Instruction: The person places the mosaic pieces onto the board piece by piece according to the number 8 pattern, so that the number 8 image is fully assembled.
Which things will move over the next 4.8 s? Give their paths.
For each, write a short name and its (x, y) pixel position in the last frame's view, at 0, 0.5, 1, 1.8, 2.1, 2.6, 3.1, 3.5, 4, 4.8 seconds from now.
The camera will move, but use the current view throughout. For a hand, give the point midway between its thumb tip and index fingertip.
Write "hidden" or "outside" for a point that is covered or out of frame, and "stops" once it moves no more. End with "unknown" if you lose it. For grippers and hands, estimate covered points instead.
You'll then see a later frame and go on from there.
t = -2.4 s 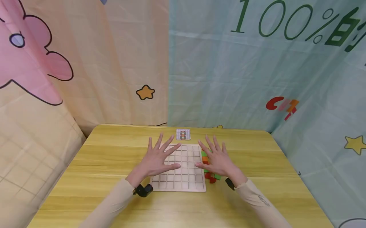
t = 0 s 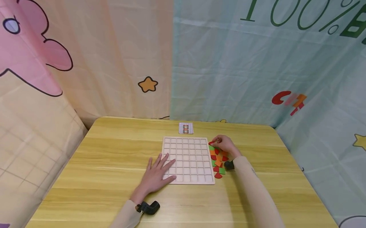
red quarter-circle mosaic piece: (211, 143) (212, 143) (206, 137) (182, 146) stops
right hand: (212, 144) (212, 143) (206, 138) (181, 144) (180, 145) (180, 146) (181, 146) (200, 143) (223, 150) (226, 155)

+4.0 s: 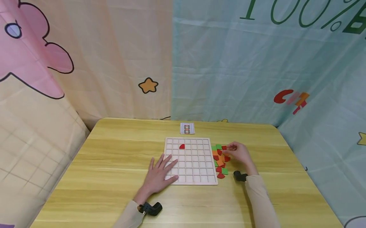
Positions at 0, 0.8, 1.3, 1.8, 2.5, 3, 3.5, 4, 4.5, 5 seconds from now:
orange square mosaic piece: (225, 154) (226, 153) (226, 153) (226, 153) (225, 152) (209, 151) (191, 148) (188, 147) stops
right hand: (225, 150) (227, 155) (228, 156) (227, 155) (226, 153) (210, 150) (191, 147) stops

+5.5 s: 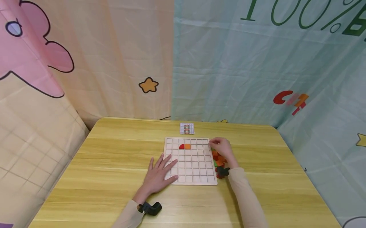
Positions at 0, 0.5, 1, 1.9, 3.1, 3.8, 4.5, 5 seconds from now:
red quarter-circle mosaic piece: (223, 148) (223, 148) (225, 148) (228, 149) (225, 146) (199, 145) (194, 147) (193, 147)
right hand: (209, 144) (223, 146) (224, 147) (227, 149) (224, 146) (198, 145) (192, 147) (192, 147)

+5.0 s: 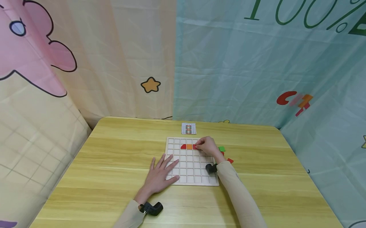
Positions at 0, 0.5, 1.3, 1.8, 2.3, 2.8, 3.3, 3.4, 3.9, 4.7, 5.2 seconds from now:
green square mosaic piece: (222, 149) (222, 149) (222, 149) (223, 150) (224, 149) (226, 148) (216, 145) (211, 147) (193, 149) (183, 152) (183, 152)
right hand: (194, 147) (200, 146) (221, 149) (223, 151) (224, 150) (226, 149) (216, 147) (212, 148) (193, 150) (183, 151) (182, 151)

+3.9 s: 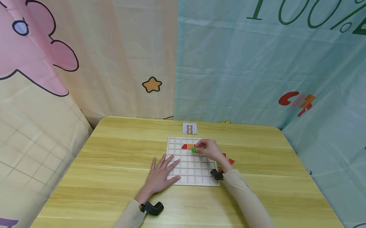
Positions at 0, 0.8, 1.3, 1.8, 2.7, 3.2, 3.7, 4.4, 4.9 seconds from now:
green square mosaic piece: (194, 149) (184, 152) stops
right hand: (194, 150) (184, 151) (183, 151) (183, 154) (209, 147) (216, 147) stops

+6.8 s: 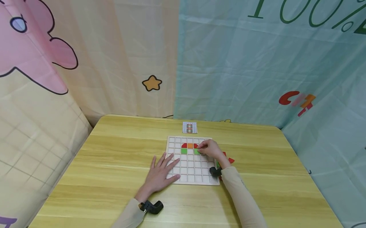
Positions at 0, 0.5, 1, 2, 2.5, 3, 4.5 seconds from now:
red quarter-circle mosaic piece: (224, 153) (224, 153) (224, 153) (224, 153) (225, 152) (225, 152) (184, 156)
right hand: (197, 151) (201, 150) (220, 148) (224, 153) (225, 155) (225, 153) (184, 157)

